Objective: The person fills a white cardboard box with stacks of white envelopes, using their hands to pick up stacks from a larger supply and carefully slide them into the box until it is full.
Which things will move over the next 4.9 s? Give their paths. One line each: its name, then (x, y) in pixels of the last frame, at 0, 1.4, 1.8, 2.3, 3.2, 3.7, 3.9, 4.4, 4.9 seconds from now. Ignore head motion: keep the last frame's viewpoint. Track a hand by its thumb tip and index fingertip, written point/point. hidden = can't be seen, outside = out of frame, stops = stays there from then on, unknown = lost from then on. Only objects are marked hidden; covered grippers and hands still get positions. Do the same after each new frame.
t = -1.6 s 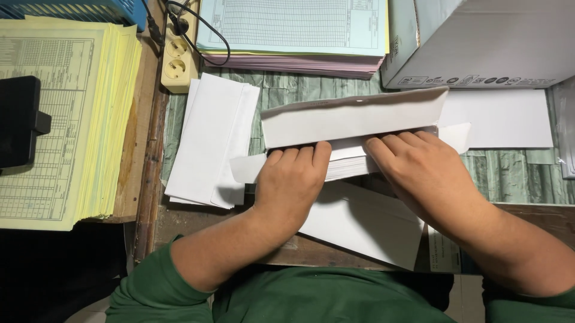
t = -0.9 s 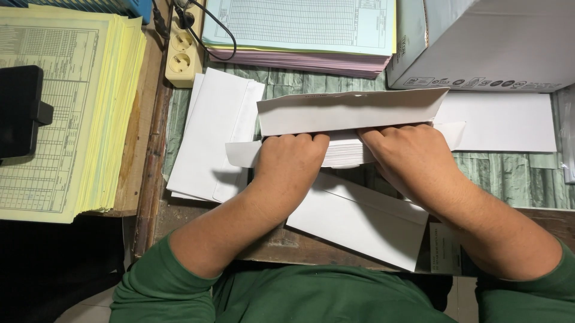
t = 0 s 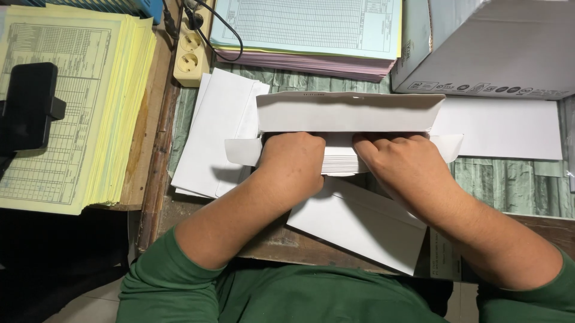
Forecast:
white cardboard envelope box: (346, 139) (343, 118) (344, 116) (343, 117) (343, 117) (342, 120) (342, 123) (344, 125) (348, 124)
stack of white envelopes: (358, 223) (356, 222) (357, 222) (353, 231) (397, 200) (452, 85) (369, 105) (342, 104) (339, 97)
left hand: (312, 176)/(309, 158) (307, 137)/(319, 144) (313, 143)/(324, 134) (312, 146)/(324, 133) (304, 154)/(318, 143) (305, 146)/(320, 148) (305, 142)/(320, 145) (316, 141)/(327, 131) (302, 165)/(311, 166)
right hand: (378, 155)/(375, 158) (353, 248)/(348, 183) (353, 253)/(351, 182) (361, 231)/(347, 202) (408, 215)/(397, 196) (417, 117)/(464, 79) (398, 123)/(414, 81) (371, 110)/(357, 84) (362, 99)/(358, 75)

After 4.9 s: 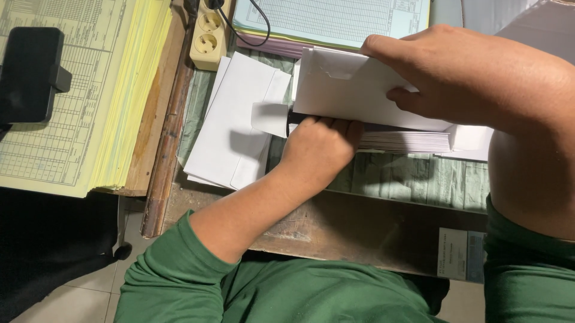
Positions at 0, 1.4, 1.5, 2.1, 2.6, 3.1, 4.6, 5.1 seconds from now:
white cardboard envelope box: (370, 121) (367, 110) (368, 110) (367, 110) (371, 107) (373, 104) stops
stack of white envelopes: (382, 92) (366, 109) (367, 109) (369, 111) (370, 110) (370, 107) hidden hidden
left hand: (319, 159)/(329, 161) (321, 153)/(327, 158) (321, 150)/(328, 156) (331, 150)/(338, 146) (338, 127)/(347, 142) (345, 122)/(352, 135) (382, 167)/(368, 81) (361, 166)/(363, 84)
right hand: (401, 95)/(401, 70) (378, 120)/(361, 103) (379, 124)/(360, 98) (399, 111)/(387, 102) (386, 110)/(358, 87) (375, 119)/(363, 101) (375, 149)/(421, 84) (364, 159)/(396, 92)

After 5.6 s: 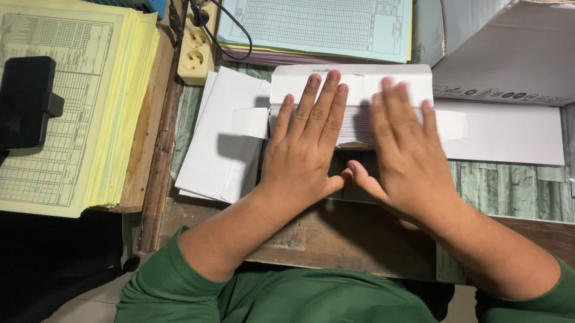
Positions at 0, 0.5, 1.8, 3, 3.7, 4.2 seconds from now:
stack of white envelopes: (225, 135) (225, 135) (226, 134) (223, 127) (246, 88) (349, 152)
left hand: (354, 173)/(339, 91) (343, 167)/(314, 79) (252, 145)/(192, 82) (243, 132)/(183, 70) (297, 142)/(162, 62) (331, 168)/(297, 111)
right hand: (345, 167)/(372, 101) (452, 131)/(441, 87) (451, 112)/(459, 64) (370, 157)/(363, 131) (349, 208)/(344, 157) (367, 179)/(388, 150)

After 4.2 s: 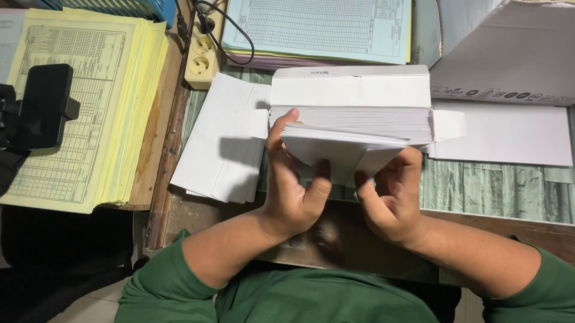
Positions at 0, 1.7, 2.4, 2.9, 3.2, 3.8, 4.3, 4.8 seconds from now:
white cardboard envelope box: (350, 108) (350, 108) (349, 113) (344, 116) stops
stack of white envelopes: (343, 151) (508, 59) (473, 57) (423, 54) (410, 52) (353, 98) (349, 96) (358, 102)
left hand: (325, 166)/(291, 111) (342, 151)/(330, 111) (349, 152)/(327, 132) (341, 157)/(329, 132) (342, 160)/(329, 135) (339, 148)/(328, 123) (320, 151)/(320, 129) (312, 146)/(324, 126)
right hand: (363, 179)/(383, 149) outside (492, 72)/(531, 26) (449, 48)/(470, 4) (442, 58)/(457, 16) (385, 104)/(375, 80) (375, 102)/(371, 83) (362, 103)/(360, 91)

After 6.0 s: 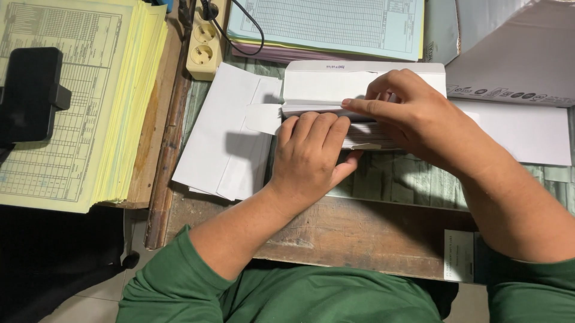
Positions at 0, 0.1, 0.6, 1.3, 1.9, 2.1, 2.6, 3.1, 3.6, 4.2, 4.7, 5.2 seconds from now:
left hand: (352, 154)/(342, 125) (355, 155)/(344, 124) (354, 154)/(344, 125) (353, 157)/(346, 120) (380, 171)/(351, 100) (372, 171)/(345, 98) (387, 166)/(354, 93) (373, 159)/(346, 93) (273, 179)/(208, 101) (299, 146)/(252, 105) (292, 160)/(257, 109) (294, 165)/(254, 127)
right hand: (379, 112)/(347, 100) (379, 114)/(355, 92) (425, 116)/(417, 87) (431, 112)/(426, 98) (414, 144)/(476, 83) (383, 162)/(401, 102) (388, 160)/(422, 91) (385, 157)/(430, 93) (478, 194)/(521, 178) (425, 160)/(458, 116) (413, 168)/(451, 112) (418, 170)/(437, 130)

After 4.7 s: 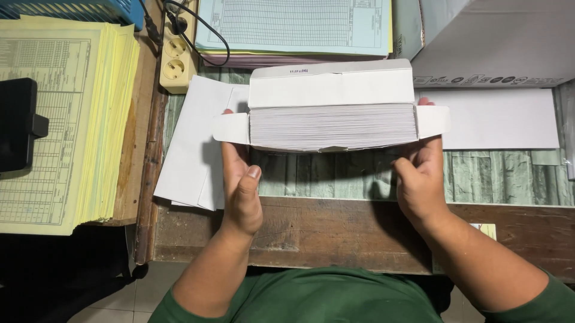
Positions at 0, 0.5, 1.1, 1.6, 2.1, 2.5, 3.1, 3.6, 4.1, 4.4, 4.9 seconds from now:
white cardboard envelope box: (332, 108) (337, 107) (339, 107) (337, 108) (337, 108) (337, 109) (328, 113) (327, 118) stops
left hand: (259, 170)/(225, 121) (260, 174)/(223, 139) (336, 170)/(331, 104) (312, 153)/(324, 111) (318, 166)/(320, 120) (318, 169)/(319, 123) (308, 167)/(309, 133) (295, 146)/(308, 144) (291, 169)/(305, 147) (282, 155)/(298, 146) (280, 150)/(294, 152)
right hand: (392, 164)/(423, 106) (399, 165)/(414, 124) (399, 148)/(407, 127) (436, 143)/(458, 99) (434, 135)/(456, 100) (437, 135)/(457, 100) (432, 152)/(468, 82) (363, 173)/(355, 118) (373, 158)/(368, 141) (383, 156)/(368, 136) (375, 149)/(373, 140)

